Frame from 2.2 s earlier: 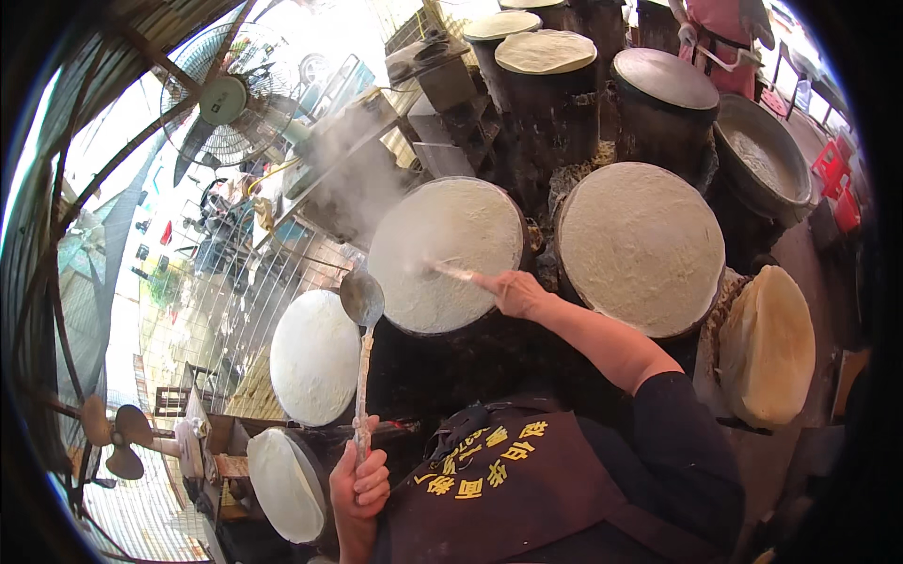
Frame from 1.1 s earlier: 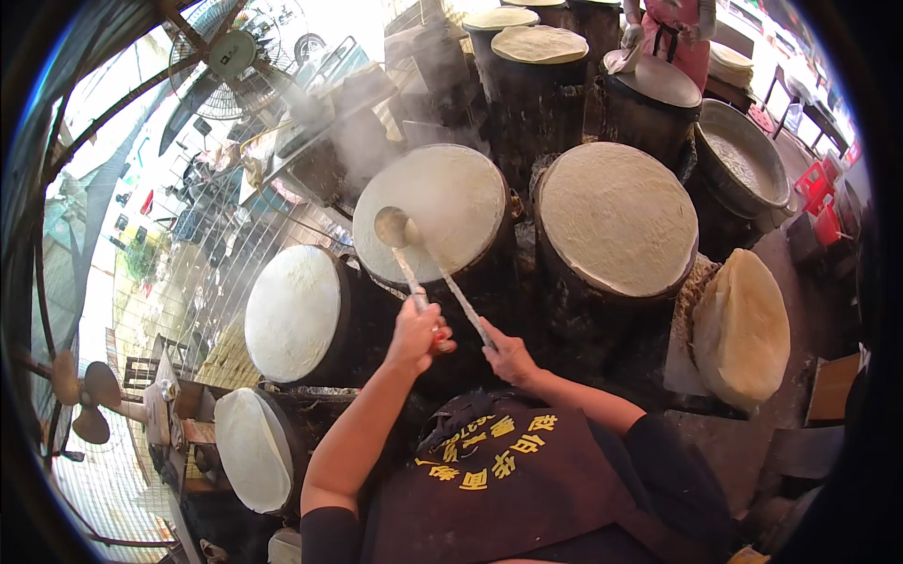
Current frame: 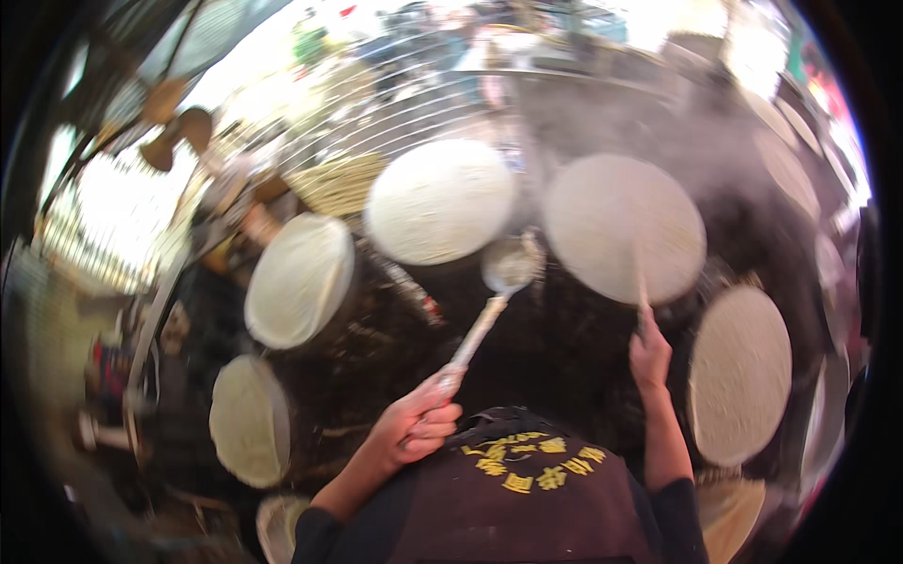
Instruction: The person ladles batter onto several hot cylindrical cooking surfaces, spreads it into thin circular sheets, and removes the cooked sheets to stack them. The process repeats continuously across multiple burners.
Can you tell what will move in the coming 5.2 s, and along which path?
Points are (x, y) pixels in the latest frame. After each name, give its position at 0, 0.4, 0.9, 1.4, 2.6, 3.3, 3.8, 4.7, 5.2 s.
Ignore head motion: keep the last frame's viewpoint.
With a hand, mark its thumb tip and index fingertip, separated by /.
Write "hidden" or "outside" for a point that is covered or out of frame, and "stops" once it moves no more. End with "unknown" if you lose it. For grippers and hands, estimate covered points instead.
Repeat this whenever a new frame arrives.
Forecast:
long-handled metal ladle: (488, 313) (388, 373) (257, 448) (254, 540) (220, 493) (437, 480) (508, 491) (292, 507) (257, 497)
long flat batter spreader stick: (642, 289) (399, 325) (256, 539) outside outside (366, 553) (439, 561) (290, 563) outside
thin round dough sheet: (248, 420) (248, 420) (248, 420) (248, 420) (343, 466) (737, 498) (705, 512) (722, 527) (722, 527)
left hand: (443, 391)/(459, 372) (375, 438)/(387, 425) (282, 511)/(286, 489) outside (260, 556)/(271, 548) (379, 544)/(394, 554) (422, 557)/(454, 556) (296, 552)/(306, 550) (281, 553)/(298, 563)
right hand: (637, 337)/(644, 306) (474, 398)/(454, 367) (303, 514)/(276, 498) (289, 446)/(278, 446) (391, 487)/(390, 486) (748, 554)/(748, 556) outside (533, 446)/(525, 429) (341, 322)/(326, 309)

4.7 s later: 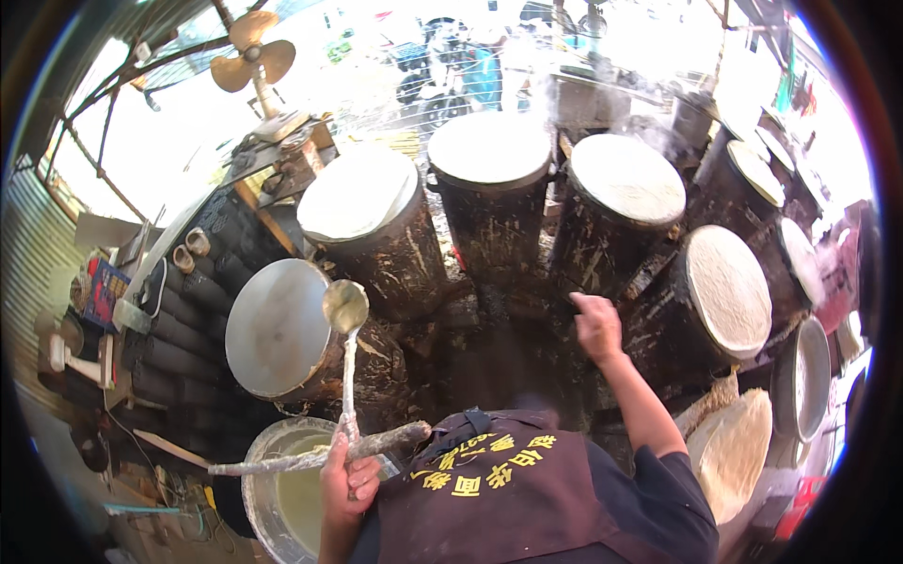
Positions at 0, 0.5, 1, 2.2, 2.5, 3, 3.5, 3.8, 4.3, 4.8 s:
long-handled metal ladle: (348, 367) (295, 368) (293, 354) (430, 329) (541, 326) (614, 338) (582, 379) (479, 415) (402, 521) (377, 523)
long flat batter spreader stick: (322, 454) (312, 460) (344, 422) (415, 432) (501, 417) (561, 431) (507, 465) (393, 503) (390, 463) (404, 446)
thin round dough sheet: (356, 193) (356, 193) (356, 185) (621, 396) (755, 410) (715, 459) (751, 455) (751, 455) hidden hidden
left hand: (334, 436)/(351, 429) (310, 442)/(335, 450) (317, 426)/(348, 427) (374, 418)/(399, 442) (469, 401)/(496, 423) (552, 410)/(564, 435) (537, 458)/(542, 435) (488, 486)/(478, 461) (430, 549)/(411, 535) (412, 560)/(393, 545)
right hand: (581, 319)/(576, 297) (411, 219)/(397, 208) (379, 182)/(379, 185) (629, 390)/(628, 387) (766, 459)/(766, 456) (720, 510)/(722, 508) (717, 416)/(721, 406) (518, 499)/(488, 476) (484, 486)/(465, 472) (486, 474)/(465, 457)

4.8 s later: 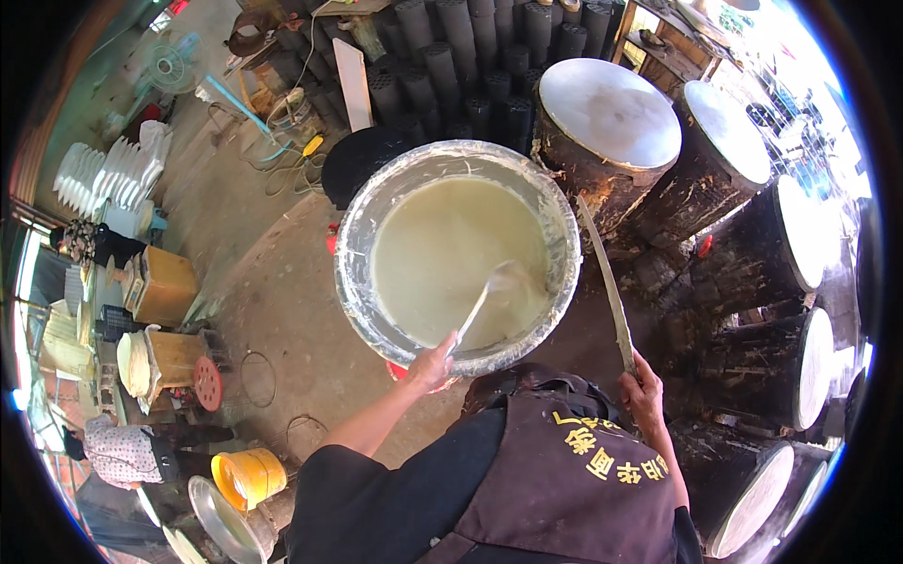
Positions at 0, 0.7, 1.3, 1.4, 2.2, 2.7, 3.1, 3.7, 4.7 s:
long-handled metal ladle: (477, 307) (509, 337) (477, 265) (461, 251) (579, 174) (655, 112) (597, 1) (540, 79) (441, 186)
long flat batter spreader stick: (610, 289) (590, 350) (621, 242) (620, 308) (635, 174) (694, 138) (673, 139) (654, 116) (618, 91)
left hand: (452, 364)/(459, 336) (490, 378)/(495, 366) (475, 435)/(467, 377) (482, 412)/(458, 356) (560, 242)/(557, 217) (656, 148)/(647, 139) (601, 61)/(593, 35) (552, 173)/(541, 154) (478, 285)/(500, 304)
right hand: (626, 380)/(629, 351) (624, 416)/(624, 382) (674, 374)/(676, 334) (660, 368)/(652, 332) (670, 269)/(670, 234) (716, 210)/(711, 179) (689, 206)/(689, 182) (663, 168)/(662, 150) (636, 130)/(626, 119)

